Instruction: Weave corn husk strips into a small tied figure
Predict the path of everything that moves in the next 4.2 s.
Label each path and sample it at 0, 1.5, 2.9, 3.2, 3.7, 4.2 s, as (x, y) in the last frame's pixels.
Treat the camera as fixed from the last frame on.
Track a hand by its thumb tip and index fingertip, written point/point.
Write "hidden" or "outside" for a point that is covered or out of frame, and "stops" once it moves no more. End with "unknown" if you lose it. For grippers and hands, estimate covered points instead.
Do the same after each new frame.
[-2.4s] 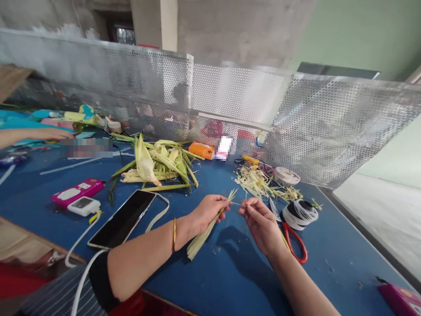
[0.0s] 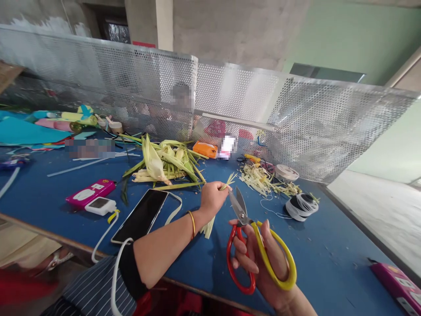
bundle of pale corn husk strips: (214, 209) (216, 210) (224, 217) (232, 216) (249, 214) (231, 205)
scissors with red and yellow handles: (251, 239) (248, 236) (266, 233) stops
left hand: (228, 188)/(230, 190) (228, 192)/(228, 198) (230, 186)/(236, 188) (233, 182)/(243, 187) (239, 189)/(242, 187) (231, 189)/(243, 197)
right hand: (266, 221)/(234, 225) (251, 217)/(229, 221) (249, 196)/(245, 197) (227, 204)/(229, 210) (241, 200)/(248, 210) (258, 188)/(252, 196)

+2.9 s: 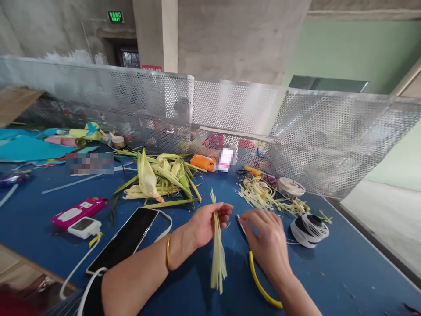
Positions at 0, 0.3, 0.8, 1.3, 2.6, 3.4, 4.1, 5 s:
bundle of pale corn husk strips: (217, 241) (225, 242) (245, 241) (226, 227) (218, 229) (228, 243) (222, 236) (221, 227)
left hand: (224, 205)/(231, 207) (228, 201)/(238, 206) (234, 209)/(238, 206) (226, 207)/(239, 217) (224, 204)/(234, 210) (229, 210)/(240, 216) (222, 208)/(234, 211) (229, 209)/(234, 213)
right hand: (244, 217)/(241, 219) (221, 227)/(224, 234) (235, 222)/(244, 234) (254, 209)/(248, 218) (248, 243)/(243, 243) (234, 236)/(220, 239) (226, 246)/(218, 253) (239, 216)/(240, 225)

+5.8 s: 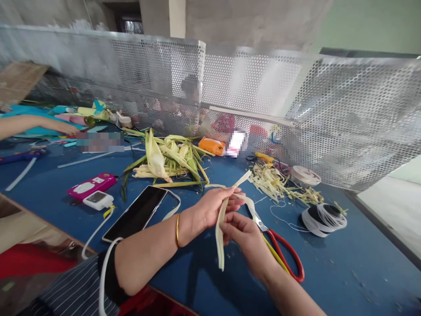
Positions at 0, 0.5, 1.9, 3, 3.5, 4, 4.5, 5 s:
bundle of pale corn husk strips: (225, 205) (243, 211) (249, 205) (248, 209) (247, 215) (244, 208) (244, 202) (248, 201)
left hand: (236, 187)/(241, 190) (259, 221)/(256, 229) (246, 202)/(253, 205) (254, 209)/(252, 217) (258, 220)/(255, 231) (249, 210)/(251, 218) (243, 203)/(244, 204) (251, 203)/(248, 203)
right hand: (219, 221)/(219, 226) (248, 205)/(248, 208) (258, 198)/(254, 209) (257, 203)/(250, 203) (249, 204)/(256, 221) (245, 204)/(245, 212) (245, 204)/(247, 210) (248, 202)/(249, 210)

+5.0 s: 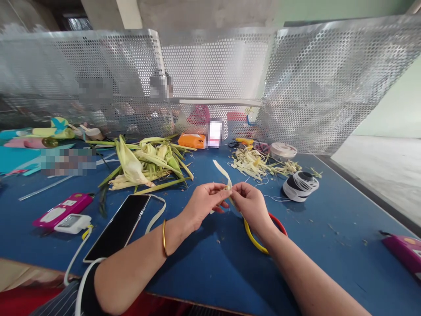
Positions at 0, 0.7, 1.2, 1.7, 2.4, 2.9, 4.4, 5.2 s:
bundle of pale corn husk strips: (229, 188) (225, 190) (227, 188) (231, 193) (228, 191) (228, 191) (237, 213) (233, 200)
left hand: (230, 189)/(229, 190) (225, 184)/(223, 184) (229, 187)/(226, 188) (233, 191)/(230, 191) (229, 188)/(227, 187) (231, 191)/(230, 189) (249, 212)/(242, 219) (240, 202)/(240, 207)
right hand: (228, 189)/(232, 196) (234, 194)/(228, 189) (251, 175)/(243, 180) (258, 171)/(242, 178) (236, 186)/(237, 201) (233, 189)/(235, 200) (242, 176)/(243, 181) (235, 181)/(240, 194)

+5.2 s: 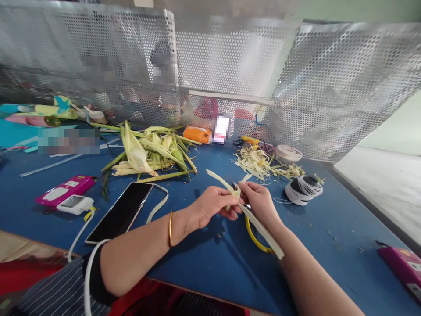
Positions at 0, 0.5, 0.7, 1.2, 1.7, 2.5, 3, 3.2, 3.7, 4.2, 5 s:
bundle of pale corn husk strips: (237, 197) (221, 179) (220, 179) (218, 182) (223, 183) (218, 187) (231, 194) (230, 194) (237, 201) (236, 203) (231, 197)
left hand: (245, 199)/(243, 204) (229, 175)/(231, 178) (230, 176)/(231, 179) (228, 176)/(227, 180) (230, 174)/(233, 184) (230, 187)/(222, 192) (240, 187)/(239, 202) (240, 195)/(237, 203) (246, 199)/(243, 211) (244, 210)/(244, 222) (239, 193)/(237, 202)
right hand: (240, 178)/(243, 191) (217, 199)/(215, 201) (220, 195)/(217, 205) (217, 215)/(219, 229) (237, 186)/(235, 190) (240, 191)/(244, 201) (235, 185)/(238, 194) (234, 186)/(239, 195) (239, 182)/(241, 189) (232, 188)/(235, 195) (239, 188)/(240, 195)

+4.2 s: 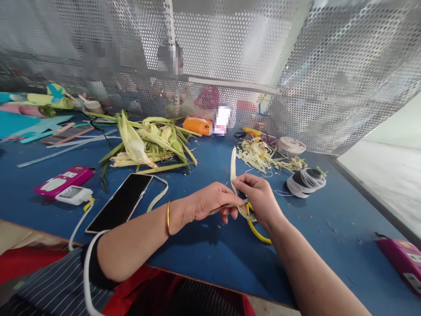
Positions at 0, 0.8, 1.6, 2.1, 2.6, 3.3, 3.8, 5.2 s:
bundle of pale corn husk strips: (237, 195) (232, 190) (225, 177) (227, 172) (228, 177) (227, 174) (232, 182) (233, 183)
left hand: (245, 202)/(244, 214) (240, 185)/(237, 194) (233, 175)/(234, 179) (234, 176)/(238, 172) (238, 177)/(239, 175) (234, 175)/(232, 173) (242, 183)/(233, 190) (239, 181)/(233, 187)
right hand: (233, 180)/(236, 188) (240, 181)/(241, 187) (235, 182)/(238, 193) (227, 183)/(225, 189) (228, 185)/(235, 197) (232, 183)/(237, 197) (236, 175)/(238, 183) (236, 175)/(233, 182)

